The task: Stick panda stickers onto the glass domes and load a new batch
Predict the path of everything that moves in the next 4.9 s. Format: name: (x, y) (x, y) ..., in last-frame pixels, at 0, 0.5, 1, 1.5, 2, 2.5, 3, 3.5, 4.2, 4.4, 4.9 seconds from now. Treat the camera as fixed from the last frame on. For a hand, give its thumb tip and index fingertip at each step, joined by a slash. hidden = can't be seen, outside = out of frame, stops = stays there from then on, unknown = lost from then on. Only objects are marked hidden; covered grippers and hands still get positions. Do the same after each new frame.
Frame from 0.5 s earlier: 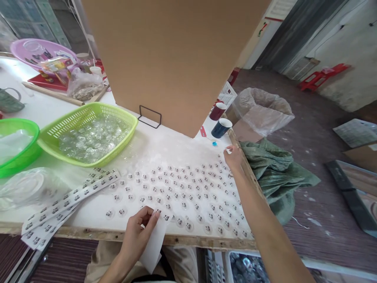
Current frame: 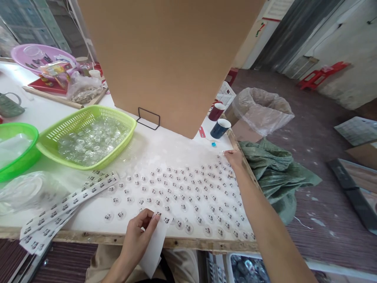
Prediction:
white sticker backing strip: (154, 247) (153, 249) (154, 247) (152, 252) (153, 245) (157, 243) (158, 246) (158, 242) stops
left hand: (159, 215)/(155, 227) (158, 216)/(155, 227) (156, 217)/(151, 230) (154, 223)/(155, 223) (153, 219)/(151, 227) (157, 219)/(153, 231) (160, 221)/(155, 232) (160, 217)/(155, 229) (160, 214)/(155, 226) stops

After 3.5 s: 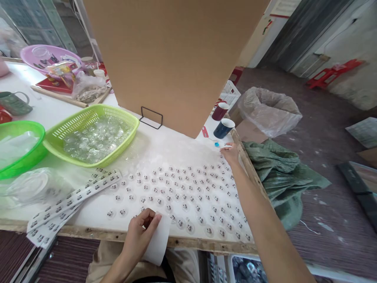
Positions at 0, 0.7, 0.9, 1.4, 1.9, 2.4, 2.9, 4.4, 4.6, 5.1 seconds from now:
white sticker backing strip: (158, 240) (159, 237) (157, 239) (157, 238) (156, 237) (102, 229) outside hidden hidden hidden
panda sticker strip: hidden hidden hidden hidden hidden hidden hidden (68, 211) (68, 214) (94, 225)
left hand: (161, 215)/(156, 227) (161, 213)/(156, 225) (161, 214)/(156, 226) (159, 212)/(155, 224) (158, 212)/(154, 223) (103, 197)/(103, 203) outside (67, 211)/(72, 207) (63, 217)/(68, 211) (59, 232)/(70, 223)

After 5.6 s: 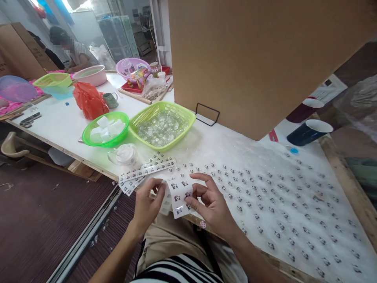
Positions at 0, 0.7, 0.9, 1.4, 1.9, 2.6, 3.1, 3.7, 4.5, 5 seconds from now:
panda sticker strip: (180, 194) (175, 208) (168, 210) (173, 219) (181, 213) (194, 211) (198, 208) (198, 207) (197, 208) (195, 209)
left hand: (164, 186)/(166, 187) (174, 216)/(179, 215) (168, 212)/(172, 213) (180, 198)/(179, 200) (185, 192)/(181, 196) (196, 197)/(193, 198) (200, 198)/(198, 199) (198, 196)/(196, 198) stops
right hand: (187, 197)/(188, 178) (182, 200)/(180, 197) (176, 214)/(174, 209) (188, 202)/(188, 208) (196, 203)/(191, 200) (251, 170)/(264, 163) unknown

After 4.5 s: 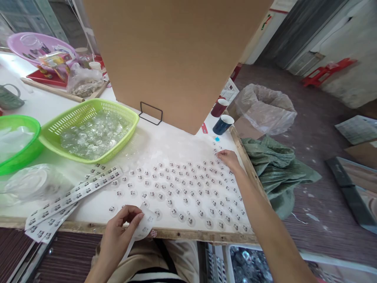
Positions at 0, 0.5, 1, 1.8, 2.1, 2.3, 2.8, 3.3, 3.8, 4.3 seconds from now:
panda sticker strip: (143, 227) (139, 230) (128, 224) (136, 229) (137, 228) (136, 227) (143, 228) stops
left hand: (142, 214)/(141, 215) (140, 212)/(140, 213) (140, 202)/(138, 199) (140, 210)/(140, 198) (140, 208)/(141, 212) (140, 207)/(140, 212) (146, 209)/(144, 219) (145, 212)/(140, 225) stops
right hand: (218, 155)/(217, 156) (215, 154)/(215, 154) (143, 214)/(138, 200) (147, 208)/(147, 200) (147, 206)/(148, 205) (148, 206)/(148, 205) (147, 203)/(150, 188) (201, 160)/(210, 152) (211, 154)/(216, 149) (209, 156)/(210, 149)

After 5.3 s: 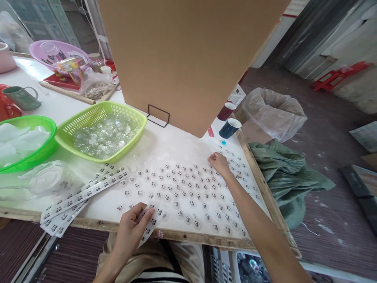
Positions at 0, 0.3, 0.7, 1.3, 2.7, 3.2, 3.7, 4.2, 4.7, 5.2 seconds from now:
right hand: (209, 159)/(209, 158) (208, 158)/(208, 160) (156, 213)/(160, 209) (160, 211)/(160, 209) (200, 160)/(207, 154) (199, 162)/(201, 153) (209, 157)/(209, 158) (206, 161)/(205, 161) (195, 168)/(194, 169) (158, 211)/(161, 217)

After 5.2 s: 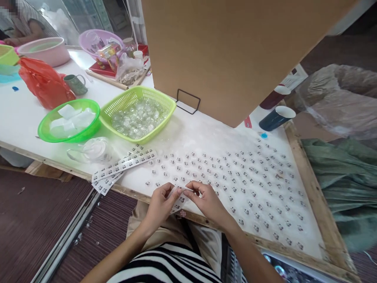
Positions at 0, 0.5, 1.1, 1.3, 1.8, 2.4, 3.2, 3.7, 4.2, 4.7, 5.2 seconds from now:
panda sticker strip: (179, 201) (180, 206) (186, 204) (183, 212) (181, 209) stops
left hand: (182, 189)/(172, 200) (179, 189)/(174, 200) (185, 193)/(178, 205) (184, 195)/(177, 206) (182, 195)/(175, 206) (181, 192)/(173, 203) (180, 194)/(174, 206) (181, 193)/(174, 205) (180, 194)/(173, 205) (180, 195)/(173, 205) (178, 194)/(170, 205)
right hand: (184, 190)/(186, 196) (188, 189)/(188, 190) (195, 182)/(201, 171) (223, 159)/(235, 151) (221, 150)/(227, 143) (219, 151)/(221, 143) (211, 149)/(210, 150) (210, 150)/(209, 151) (211, 149)/(209, 150) stops

